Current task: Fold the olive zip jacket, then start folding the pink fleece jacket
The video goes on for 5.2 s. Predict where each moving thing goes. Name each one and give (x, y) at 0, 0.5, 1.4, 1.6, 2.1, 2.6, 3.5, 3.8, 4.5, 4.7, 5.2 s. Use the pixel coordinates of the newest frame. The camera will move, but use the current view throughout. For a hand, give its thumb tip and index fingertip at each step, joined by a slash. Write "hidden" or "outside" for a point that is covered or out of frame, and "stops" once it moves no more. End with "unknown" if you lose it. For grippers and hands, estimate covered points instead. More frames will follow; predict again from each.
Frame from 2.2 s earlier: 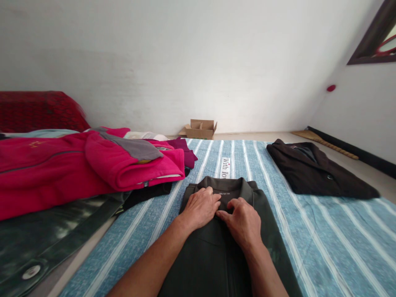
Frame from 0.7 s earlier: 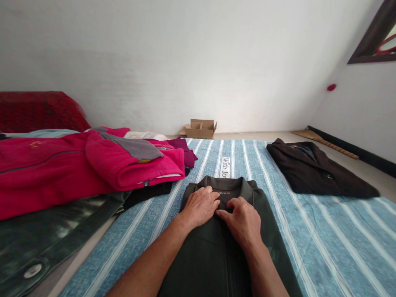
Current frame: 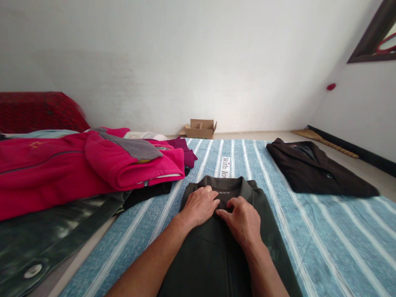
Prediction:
left hand: (217, 200)/(216, 201) (218, 201)/(217, 200) (218, 200)/(217, 200) (218, 200)/(216, 200) (218, 200)/(217, 200) (217, 200)/(216, 200) (204, 192)/(213, 184) (209, 191)/(210, 179) (209, 190)/(209, 180) (208, 196)/(208, 184) (213, 201)/(207, 187)

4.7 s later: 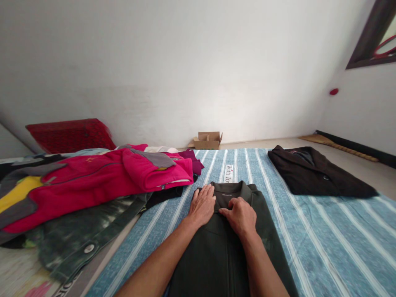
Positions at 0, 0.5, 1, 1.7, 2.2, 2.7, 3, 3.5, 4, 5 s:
left hand: (213, 197)/(214, 188) (218, 202)/(213, 190) stops
right hand: (223, 210)/(230, 210) (223, 209)/(230, 210) (223, 210)/(230, 211) (224, 210)/(231, 210) (224, 210)/(230, 210) (223, 210)/(230, 211) (223, 209)/(229, 209) (223, 210)/(230, 210) (226, 212)/(229, 210) (234, 208)/(231, 210)

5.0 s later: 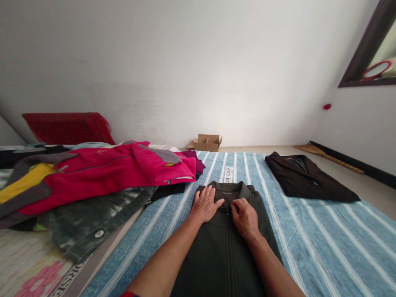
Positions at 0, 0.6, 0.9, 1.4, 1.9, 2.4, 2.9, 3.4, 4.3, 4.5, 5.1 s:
right hand: (234, 205)/(231, 207) (238, 202)/(237, 207) (238, 205)/(237, 210) (237, 207)/(237, 210) (238, 207)/(237, 211) (238, 207)/(237, 210) (238, 210)/(237, 213) (238, 214)/(236, 216) (240, 217)/(238, 208) (240, 217)/(238, 207) (240, 218)/(236, 205)

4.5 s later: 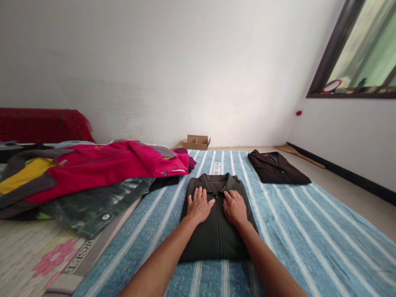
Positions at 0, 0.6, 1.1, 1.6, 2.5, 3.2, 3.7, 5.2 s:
left hand: (213, 199)/(205, 190) (212, 200)/(205, 191) (220, 189)/(220, 188) (221, 191)/(219, 191) (222, 193)/(220, 193) (222, 192)/(221, 191) (222, 190)/(220, 191) (223, 205)/(226, 196)
right hand: (226, 199)/(224, 192) (225, 200)/(222, 191) (226, 200)/(221, 191) (226, 199)/(222, 194) (231, 183)/(227, 183) (228, 192)/(228, 191) (233, 208)/(231, 205) (241, 217)/(236, 213)

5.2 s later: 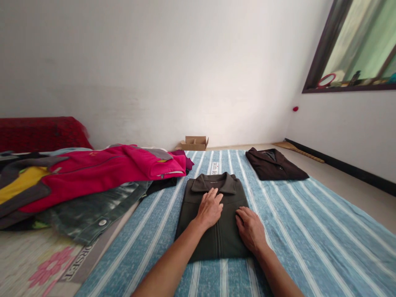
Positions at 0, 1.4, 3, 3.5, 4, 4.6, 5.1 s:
left hand: (221, 205)/(223, 196) (217, 214)/(218, 206) unknown
right hand: (239, 216)/(235, 212) (249, 210)/(247, 205) (240, 200)/(239, 204) (239, 201)/(239, 202) (239, 202)/(238, 201) (239, 200)/(238, 199) (237, 196)/(235, 194)

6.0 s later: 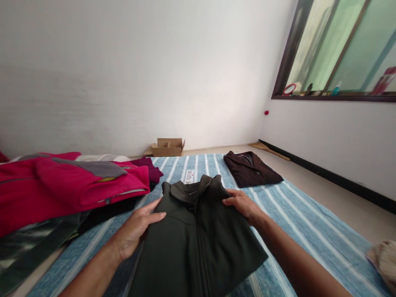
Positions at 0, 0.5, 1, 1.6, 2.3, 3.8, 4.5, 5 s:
olive zip jacket: (199, 237) (231, 178) (253, 166) (251, 168) (254, 169) stops
left hand: (169, 214)/(167, 198) (214, 161)/(210, 153) (236, 160)/(234, 157) (237, 167)/(236, 166) (239, 173)/(236, 172) (237, 174)/(236, 173) (231, 223)/(234, 219) (193, 276)/(197, 261)
right hand: (224, 204)/(215, 196) (251, 154)/(245, 149) unknown

